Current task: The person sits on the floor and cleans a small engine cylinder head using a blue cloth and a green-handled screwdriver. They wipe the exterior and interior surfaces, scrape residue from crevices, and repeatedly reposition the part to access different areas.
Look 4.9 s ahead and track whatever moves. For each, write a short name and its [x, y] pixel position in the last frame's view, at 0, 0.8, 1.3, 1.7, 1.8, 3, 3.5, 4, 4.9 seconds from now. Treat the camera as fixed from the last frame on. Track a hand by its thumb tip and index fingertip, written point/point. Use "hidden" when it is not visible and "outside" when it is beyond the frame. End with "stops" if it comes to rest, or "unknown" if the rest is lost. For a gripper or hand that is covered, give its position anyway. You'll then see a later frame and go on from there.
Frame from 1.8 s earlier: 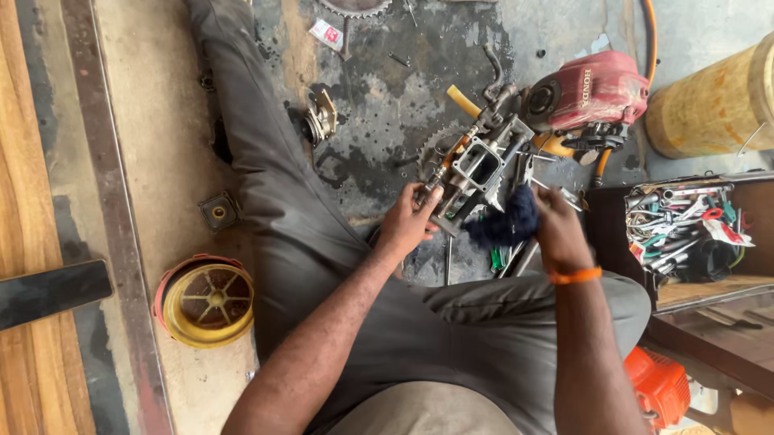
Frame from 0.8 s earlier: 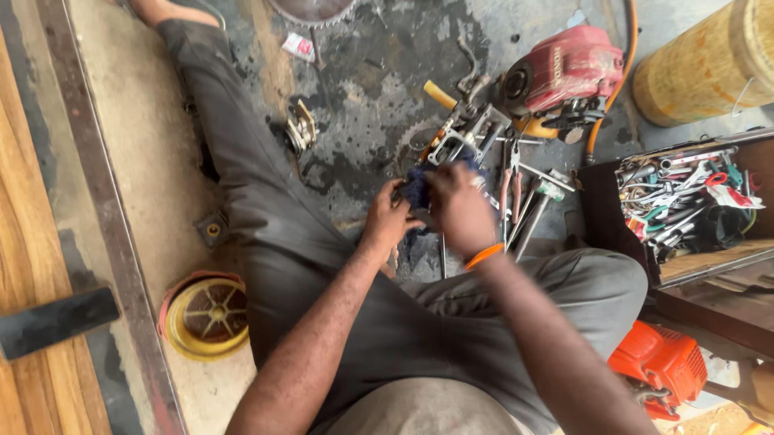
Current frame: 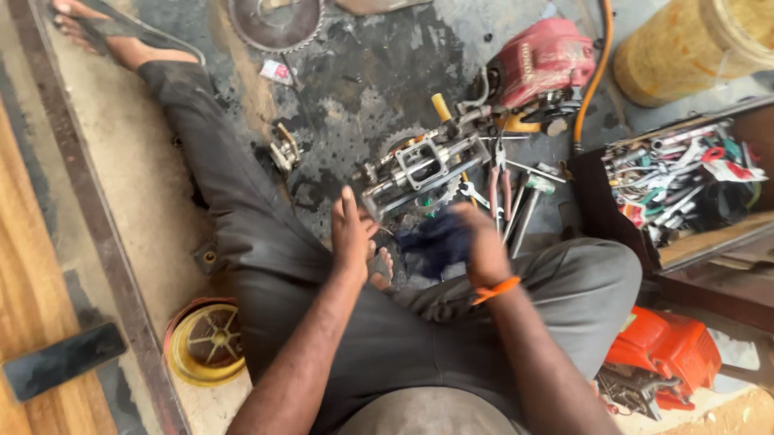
metal engine cylinder head: [422, 166] [421, 164] [421, 164] [421, 164] [421, 164] [424, 157] [444, 164] [401, 174] [415, 171]
dark blue cloth: [435, 242] [401, 253] [535, 239] [441, 250] [467, 224] [434, 247] [437, 239] [436, 231] [422, 194]
left hand: [347, 195]/[358, 201] [390, 225]/[403, 216] [388, 222]/[470, 228] [404, 224]/[445, 218] [454, 252]/[462, 233] [427, 188]/[399, 141] [436, 195]/[427, 131] [399, 208]/[382, 145] [406, 214]/[409, 152]
right hand: [457, 212]/[448, 209] [404, 298]/[407, 248] [525, 217]/[514, 206] [447, 260]/[447, 227] [471, 225]/[467, 213] [447, 234]/[455, 234] [450, 232]/[456, 230] [456, 223]/[453, 221] [418, 217]/[423, 189]

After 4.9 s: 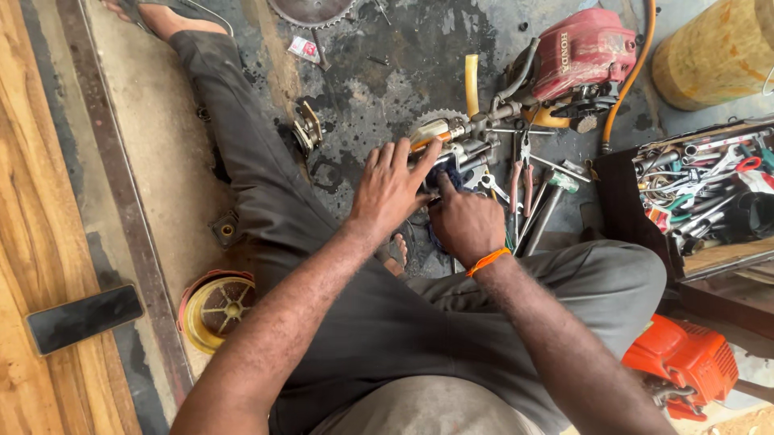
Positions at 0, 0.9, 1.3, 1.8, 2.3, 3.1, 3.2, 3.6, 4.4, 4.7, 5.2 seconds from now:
dark blue cloth: [445, 181] [440, 186] [452, 200] stops
long green-handled screwdriver: [455, 263] [455, 263] [455, 263] [532, 247] [625, 228] [639, 278] [648, 280] [615, 210] [541, 189] [540, 190] [518, 174]
left hand: [426, 201]/[436, 138] [428, 199]/[432, 136] [428, 199]/[419, 135] [432, 202]/[425, 136] [431, 200]/[420, 134] [429, 193]/[424, 131] [426, 195]/[421, 133] [426, 193]/[421, 131] [430, 192]/[426, 132] [427, 194]/[420, 130] [429, 190]/[422, 127]
right hand: [439, 205]/[446, 177] [427, 199]/[441, 182] [491, 191]/[494, 190] [453, 213]/[462, 208] [656, 228]/[651, 231] [648, 282]/[652, 276] [669, 287]/[676, 285] [589, 207]/[602, 201] [512, 191]/[521, 187] [519, 186]/[532, 184] [506, 165]/[511, 164]

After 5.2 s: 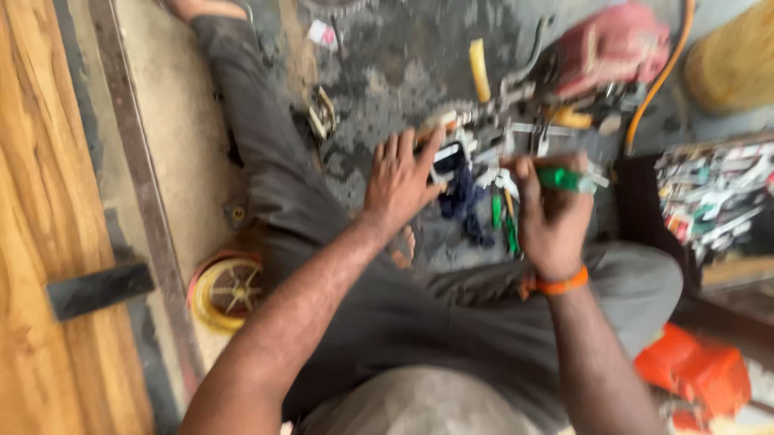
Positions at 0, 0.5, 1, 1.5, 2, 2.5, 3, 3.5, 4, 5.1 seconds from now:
long green-handled screwdriver: [526, 173] [516, 175] [514, 187] [504, 184] [487, 189] [489, 178] [521, 174] [523, 176] [510, 176] [489, 178]
right hand: [520, 164]/[525, 163] [629, 163]/[556, 187] [598, 183]/[544, 203] [575, 191]/[530, 204] [525, 208]/[505, 218] [542, 185]/[517, 204] [612, 153]/[565, 177] [615, 163]/[558, 189] [580, 168]/[535, 190] [538, 203]/[511, 212]

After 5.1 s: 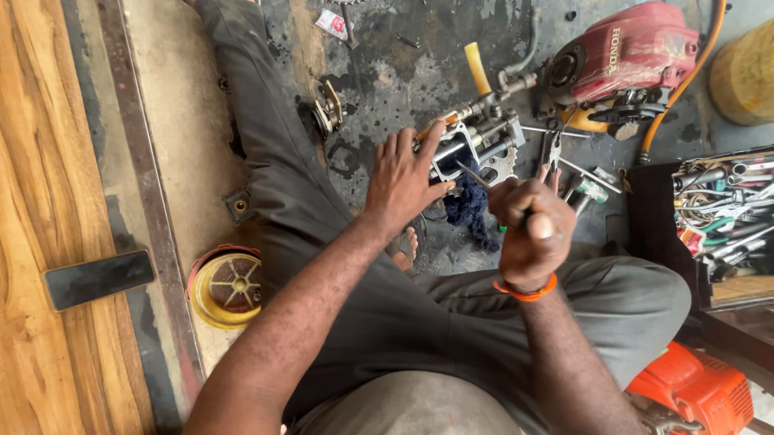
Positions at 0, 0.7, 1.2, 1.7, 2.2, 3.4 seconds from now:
long green-handled screwdriver: [498, 193] [514, 199] [514, 191] [528, 184] [518, 185] [494, 177]
right hand: [548, 222]/[519, 225] [594, 219]/[551, 228] [590, 213]/[540, 216] [619, 179]/[561, 203] [603, 180]/[555, 199] [547, 186]/[513, 196]

